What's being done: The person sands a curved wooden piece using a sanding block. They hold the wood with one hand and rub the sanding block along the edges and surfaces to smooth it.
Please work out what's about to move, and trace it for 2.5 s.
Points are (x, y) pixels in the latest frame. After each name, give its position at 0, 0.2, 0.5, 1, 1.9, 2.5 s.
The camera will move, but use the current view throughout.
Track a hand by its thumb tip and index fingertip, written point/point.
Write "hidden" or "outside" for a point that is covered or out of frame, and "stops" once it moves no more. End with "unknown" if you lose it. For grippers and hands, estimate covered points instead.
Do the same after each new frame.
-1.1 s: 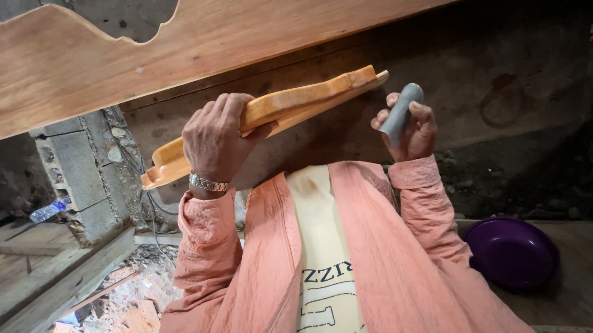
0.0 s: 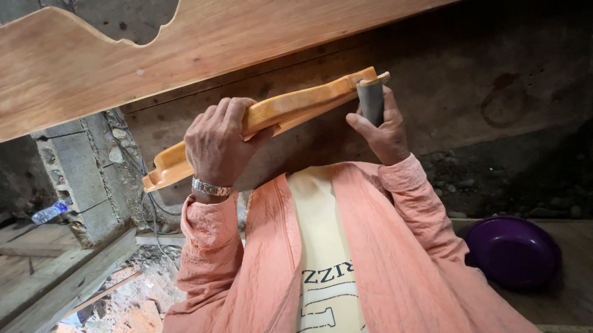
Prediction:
gray sanding block: (372, 101) (388, 96) (382, 99) (379, 98) (367, 99) (363, 101)
right hand: (352, 116)/(366, 93) (372, 103)/(387, 86) (367, 104)/(376, 83) (370, 96)/(371, 87) (361, 105)/(364, 99) (356, 106)/(358, 96)

